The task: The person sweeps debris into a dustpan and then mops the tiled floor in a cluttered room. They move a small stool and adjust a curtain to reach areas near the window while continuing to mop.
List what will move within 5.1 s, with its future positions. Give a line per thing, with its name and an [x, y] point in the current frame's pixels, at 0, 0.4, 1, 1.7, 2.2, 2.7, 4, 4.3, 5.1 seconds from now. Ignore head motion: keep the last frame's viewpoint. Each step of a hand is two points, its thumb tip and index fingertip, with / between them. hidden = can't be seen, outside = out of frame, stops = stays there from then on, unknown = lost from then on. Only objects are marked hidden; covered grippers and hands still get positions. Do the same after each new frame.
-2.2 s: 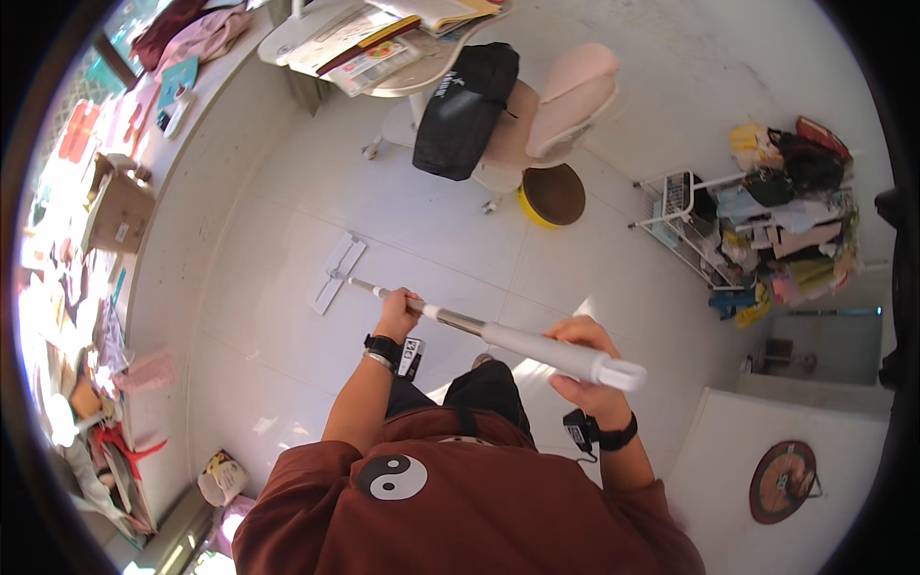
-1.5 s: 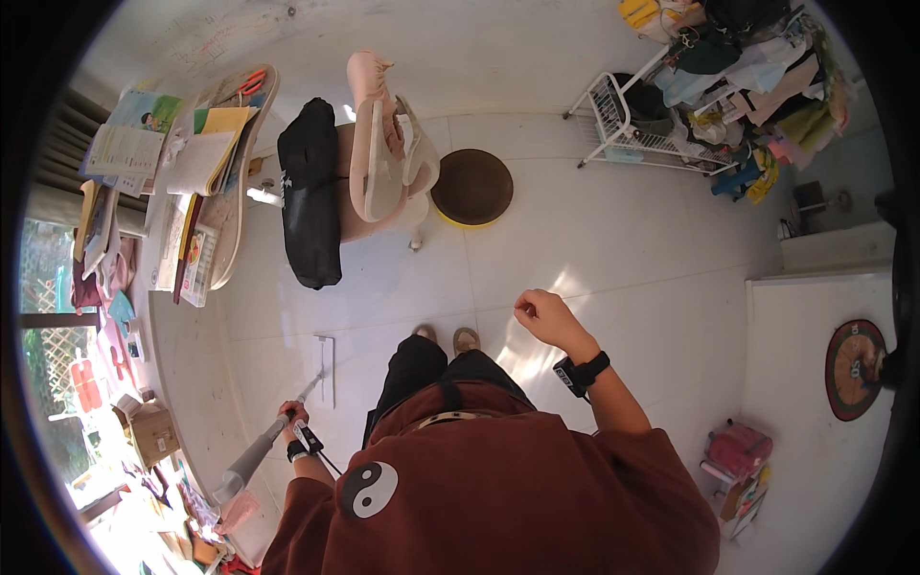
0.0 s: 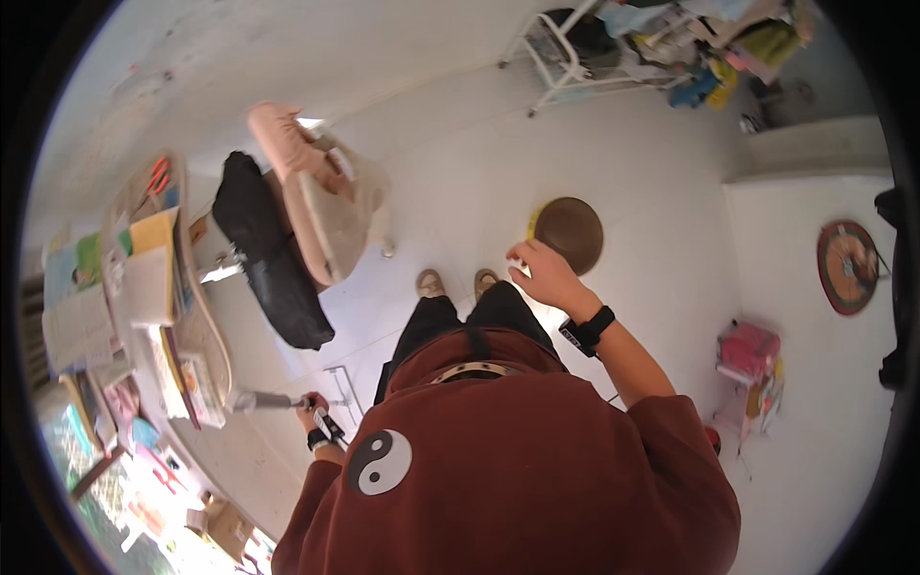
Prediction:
flat mop with metal pole: [299, 402] [340, 438] [419, 465] [444, 483] [456, 505] [478, 498] outside outside [93, 333]
pink desk chair: [319, 208] [317, 205] [320, 207] [367, 244] [496, 259] [612, 162] hidden hidden hidden
long black bag: [270, 252] [270, 252] [266, 261] [288, 296] [387, 325] [519, 233] hidden hidden hidden
child's desk with books: [155, 295] [155, 295] [155, 295] [163, 360] [246, 419] [362, 313] [643, 129] stops
left hand: [308, 397]/[309, 400] [325, 435]/[329, 441] [403, 463]/[407, 463] [427, 482]/[431, 482] [439, 504]/[444, 507] [467, 501]/[475, 505] [341, 494]/[358, 488] [277, 492]/[279, 483] unknown
right hand: [513, 269]/[512, 256] [324, 243]/[293, 250] [347, 226]/[348, 226] [413, 267]/[406, 273] [564, 261]/[559, 267] [672, 171]/[667, 167] outside outside [47, 274]/[53, 273]

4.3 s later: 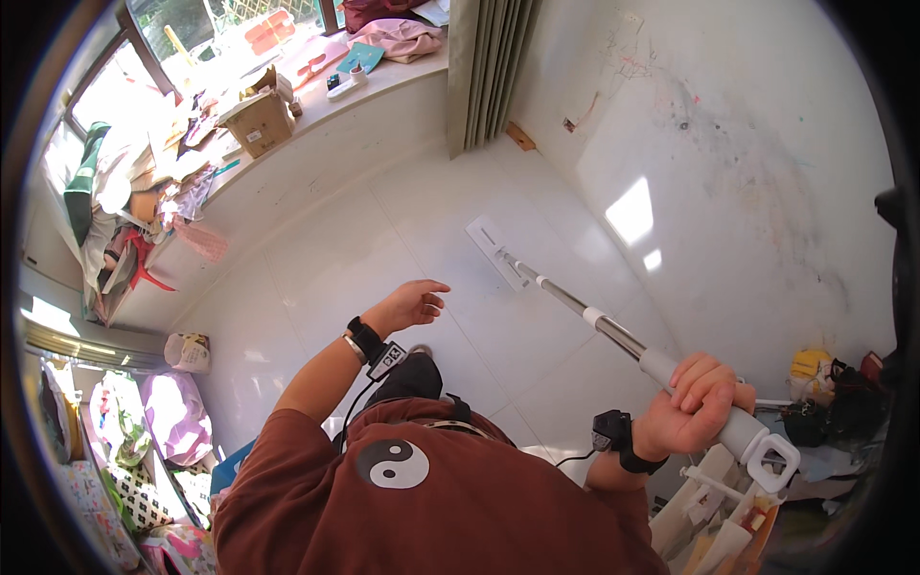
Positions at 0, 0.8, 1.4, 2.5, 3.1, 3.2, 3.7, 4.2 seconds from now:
flat mop with metal pole: [586, 312] [638, 168] [703, 151] [602, 91] [588, 89] [583, 89] [586, 92] [594, 93]
olive green curtain: [486, 72] [486, 72] outside outside [544, 14] [550, 21] [625, 40] [634, 30]
left hand: [438, 285]/[446, 291] outside unknown
right hand: [721, 384]/[706, 397] [698, 158]/[696, 165] [685, 145]/[682, 151] [623, 90]/[624, 91] [598, 86]/[599, 88] [593, 85]/[595, 88] [598, 87]/[599, 89] [609, 89]/[609, 92]

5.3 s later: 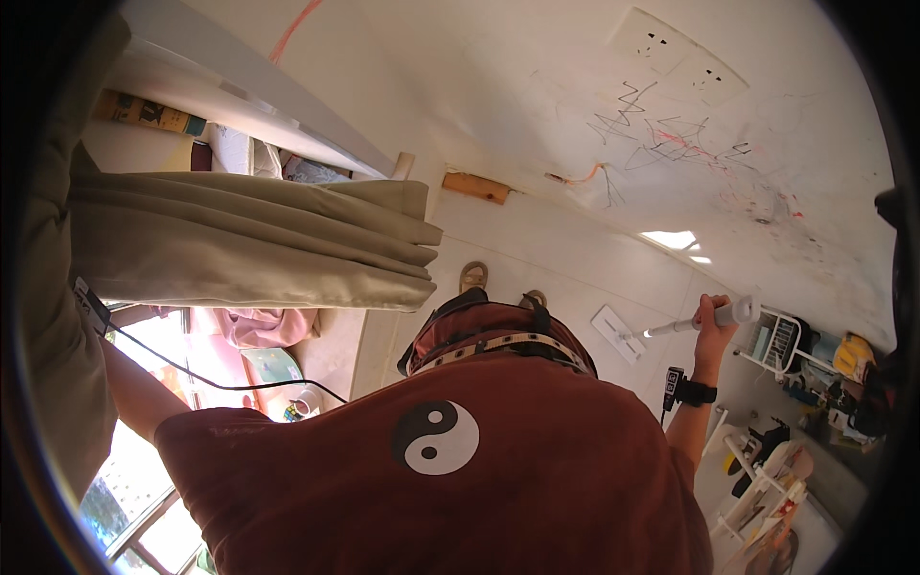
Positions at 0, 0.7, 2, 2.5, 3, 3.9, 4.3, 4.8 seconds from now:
flat mop with metal pole: [681, 325] [662, 322] [637, 330] [550, 289] [535, 270] [508, 226] [429, 222] [479, 256]
olive green curtain: [172, 237] [192, 206] [245, 184] [236, 194] [202, 206] [206, 193] [240, 192] [240, 192]
left hand: [66, 244]/[55, 253] [154, 199]/[136, 202] [338, 264]/[339, 266] [294, 205]/[320, 179] [235, 225]/[225, 220] [225, 212]/[222, 197] [418, 259]/[423, 260] [502, 266]/[496, 268]
right hand: [703, 295]/[707, 310] [691, 289]/[694, 303] outside/[755, 567] [716, 514]/[742, 492] [724, 495]/[756, 464] [688, 574]/[727, 530] [569, 515]/[601, 489] [637, 542]/[664, 511]

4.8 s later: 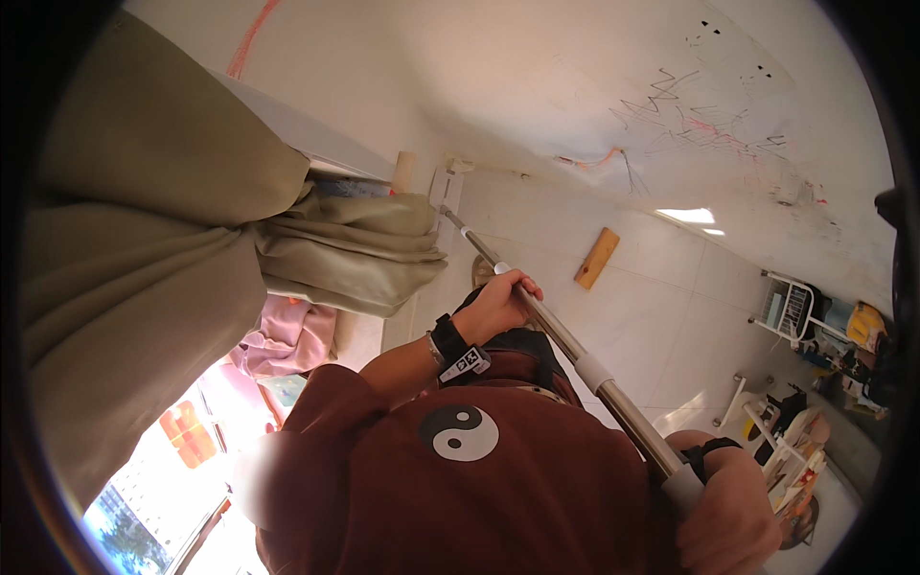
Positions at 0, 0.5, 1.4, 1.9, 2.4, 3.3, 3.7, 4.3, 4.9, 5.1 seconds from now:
flat mop with metal pole: [515, 282] [536, 294] [517, 269] [544, 284] [525, 272] [636, 354] [610, 371] [521, 262] [489, 357] [505, 378]
left hand: [527, 272]/[521, 275] [523, 258]/[513, 261] [502, 243]/[493, 249] [536, 259]/[528, 261] [513, 242]/[503, 246] [608, 338]/[616, 336] [599, 331]/[594, 331] [516, 225]/[509, 227] [477, 325]/[474, 328] [480, 346]/[477, 349]
right hand: outside/[719, 548] [608, 480]/[636, 468] [619, 447]/[646, 425] [637, 461]/[657, 453] [631, 443]/[660, 429] [681, 515]/[686, 511] [663, 571]/[672, 563] [697, 412]/[700, 402] [611, 452]/[628, 443] [614, 500]/[628, 492]

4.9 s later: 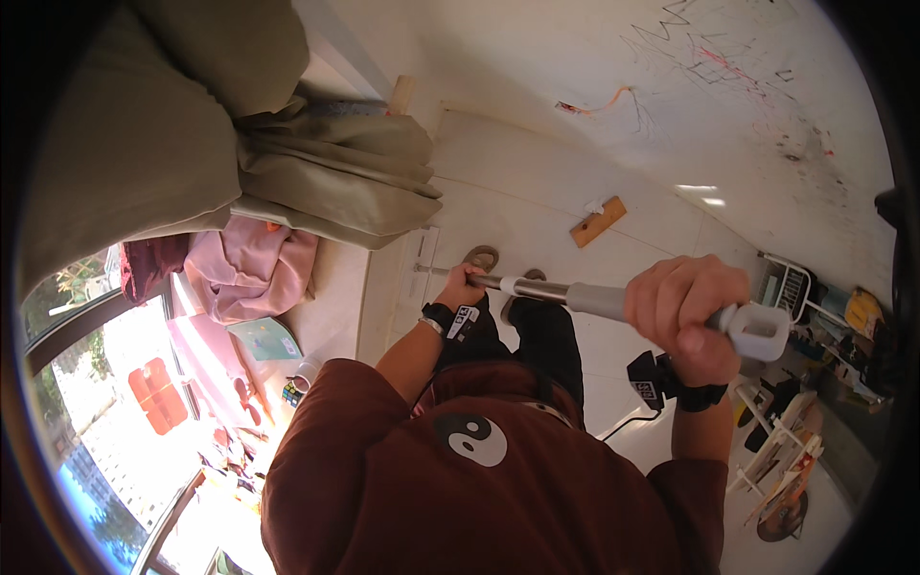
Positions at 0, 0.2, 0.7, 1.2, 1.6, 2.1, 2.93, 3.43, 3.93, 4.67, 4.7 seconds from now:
flat mop with metal pole: [489, 282] [506, 309] [679, 297] [732, 339] [730, 327] [680, 301] [768, 389] [761, 328] [759, 315] [780, 381] [780, 381]
left hand: [471, 268]/[467, 271] [473, 292]/[470, 295] [611, 258]/[605, 259] [691, 319]/[694, 321] [668, 278]/[667, 277] [612, 252]/[605, 250] [737, 364]/[736, 362] [704, 283]/[700, 282] [697, 278]/[700, 282] [760, 359]/[759, 358] [760, 360]/[760, 360]
right hand: [684, 337]/[696, 333] [671, 433]/[684, 423] [778, 421]/[781, 419] [783, 473]/[783, 474] [795, 467]/[791, 467] [754, 416]/[763, 409] [797, 478]/[800, 478] [810, 423]/[815, 419] [810, 391]/[816, 388] [800, 456]/[796, 459] [800, 457]/[795, 460]

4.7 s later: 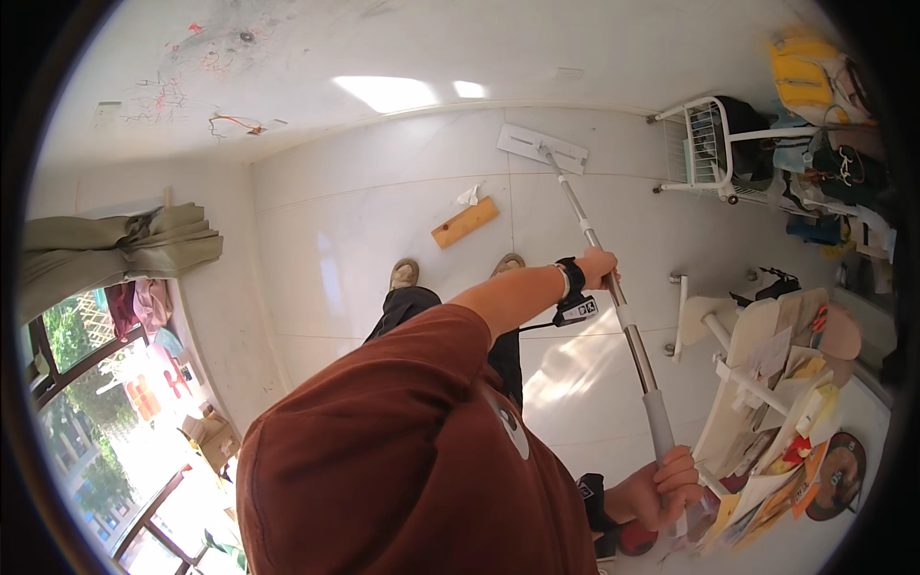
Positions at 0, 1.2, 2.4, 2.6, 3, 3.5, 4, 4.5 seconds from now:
flat mop with metal pole: [612, 285] [226, 316] [472, 436] [366, 408] [256, 386] [370, 418] [439, 454] [419, 421]
left hand: [610, 259]/[611, 259] [253, 292]/[254, 296] [511, 377]/[513, 374] [405, 343]/[409, 344] [267, 350]/[269, 353] [382, 367]/[381, 366] [438, 392]/[437, 394] [432, 362]/[432, 366]
right hand: [680, 488]/[670, 492] [205, 377]/[202, 369] outside outside [259, 451]/[257, 448] [403, 517]/[410, 521] [476, 553]/[487, 555] [466, 542]/[483, 543]

